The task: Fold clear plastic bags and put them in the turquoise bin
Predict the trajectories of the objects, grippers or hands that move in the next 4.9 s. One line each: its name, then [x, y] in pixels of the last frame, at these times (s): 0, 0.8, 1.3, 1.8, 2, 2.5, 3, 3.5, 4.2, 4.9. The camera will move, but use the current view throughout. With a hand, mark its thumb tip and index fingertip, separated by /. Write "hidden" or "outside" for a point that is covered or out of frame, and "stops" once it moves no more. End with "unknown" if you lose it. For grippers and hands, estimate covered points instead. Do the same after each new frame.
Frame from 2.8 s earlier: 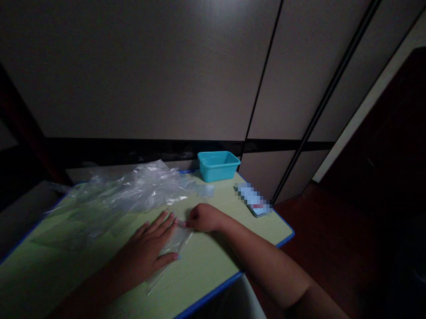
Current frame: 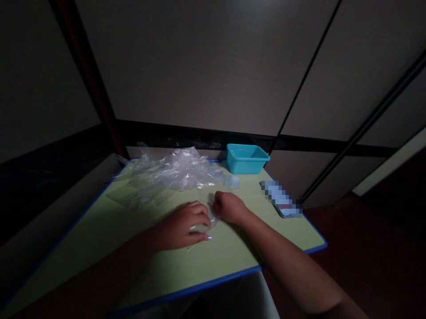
left hand: [208, 238]/[211, 231] [207, 244]/[213, 230] [207, 241]/[214, 226] [207, 241]/[216, 230] [207, 243]/[217, 229] [207, 242]/[215, 229] [206, 235]/[210, 232] [206, 238]/[214, 230] [205, 232]/[212, 228] [196, 230]/[213, 229]
right hand: [212, 205]/[215, 204] [211, 198]/[216, 202] [213, 197]/[219, 201] [212, 196]/[219, 201] [212, 197]/[219, 201] [212, 202]/[218, 205] [216, 203]/[219, 203] [215, 202]/[219, 203] [209, 205]/[214, 205] [210, 202]/[216, 204]

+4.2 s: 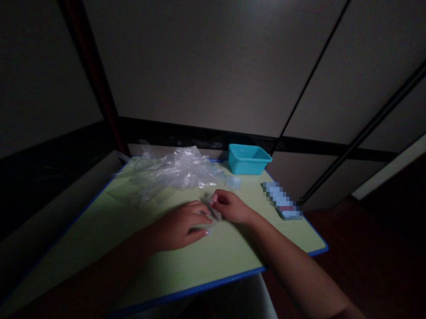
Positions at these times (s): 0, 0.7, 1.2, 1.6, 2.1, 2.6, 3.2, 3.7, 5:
folded clear plastic bag: [212, 215] [210, 215] [210, 214] [210, 215] [208, 215] [206, 216] [202, 218] [200, 218] [206, 217]
left hand: [206, 232]/[214, 228] [197, 230]/[215, 229] [198, 230]/[218, 226] [199, 230]/[217, 227] [197, 229]/[200, 232] [199, 202]/[199, 197] [197, 215]/[198, 204] [199, 215]/[199, 207] [207, 233]/[201, 222]
right hand: [210, 205]/[216, 205] [212, 202]/[217, 204] [210, 203]/[216, 205] [208, 206]/[213, 207] [209, 203]/[217, 205] [204, 208]/[214, 212] [206, 227]/[210, 222] [206, 232]/[208, 228] [213, 228]/[217, 222]

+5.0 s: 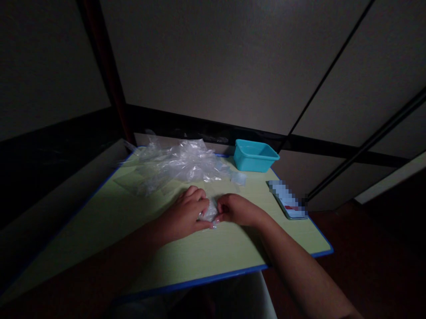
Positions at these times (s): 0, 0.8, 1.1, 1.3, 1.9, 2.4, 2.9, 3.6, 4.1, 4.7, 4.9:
folded clear plastic bag: [210, 211] [211, 214] [206, 215] [207, 215] [204, 216] [203, 217] hidden hidden [208, 215] stops
left hand: [211, 227]/[206, 216] [210, 228]/[206, 212] [208, 230]/[206, 206] [208, 231]/[201, 211] [209, 232]/[209, 197] [201, 190]/[207, 181] [201, 192]/[209, 178] [198, 191]/[207, 178] [202, 210]/[200, 180] [202, 227]/[205, 190] [201, 227]/[206, 188]
right hand: [218, 223]/[222, 217] [214, 205]/[216, 185] [205, 214]/[203, 191] [203, 215]/[205, 191] [200, 214]/[201, 189] [194, 212]/[200, 183] [186, 226]/[185, 200] [181, 225]/[184, 197] [211, 223]/[208, 181] unknown

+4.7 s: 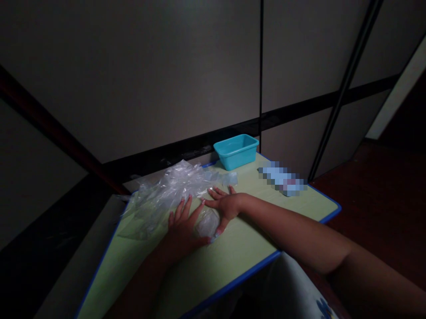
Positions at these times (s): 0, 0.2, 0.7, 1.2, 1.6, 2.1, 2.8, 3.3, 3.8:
folded clear plastic bag: [208, 224] [209, 226] [211, 227] [211, 227] [210, 229] [209, 228] [200, 217] [198, 210] [198, 220]
left hand: [211, 240]/[202, 205] [211, 241]/[202, 203] [212, 242]/[203, 204] [211, 243]/[203, 209] [213, 244]/[204, 211] [205, 220]/[197, 209] [187, 202]/[199, 201] stops

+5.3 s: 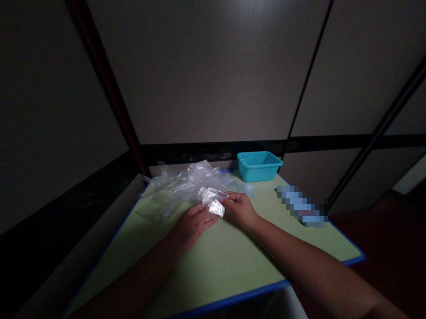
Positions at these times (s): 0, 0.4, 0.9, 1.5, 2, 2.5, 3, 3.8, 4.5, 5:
folded clear plastic bag: [212, 202] [213, 200] [213, 199] [213, 204] [214, 206] [217, 210] [224, 197] [249, 168] [290, 148] [290, 146]
left hand: [211, 206]/[214, 201] [213, 207]/[216, 205] [208, 203]/[191, 181] [210, 207]/[212, 204] [214, 211]/[215, 213] [217, 214]/[218, 218] [220, 216]/[222, 217] [226, 173]/[223, 175] [242, 159]/[237, 157] [247, 158]/[244, 158]
right hand: [219, 199]/[220, 208] [220, 198]/[218, 201] [220, 200]/[219, 203] [220, 202]/[217, 204] [219, 201]/[217, 203] [218, 204]/[214, 204] [228, 189]/[226, 193] [255, 163]/[251, 167] [297, 143]/[293, 147] [294, 139]/[291, 145]

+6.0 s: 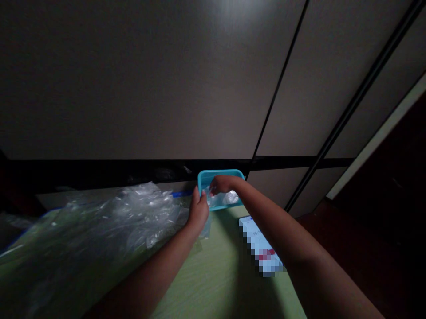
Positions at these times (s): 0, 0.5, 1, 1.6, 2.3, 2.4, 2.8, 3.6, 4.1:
right hand: [211, 197]/[211, 196] [205, 195]/[202, 190] [207, 194]/[204, 185] [210, 201]/[206, 193] [206, 205]/[202, 192] [206, 206]/[202, 192] [208, 200]/[206, 195] [209, 193]/[208, 187] [214, 186]/[212, 184]

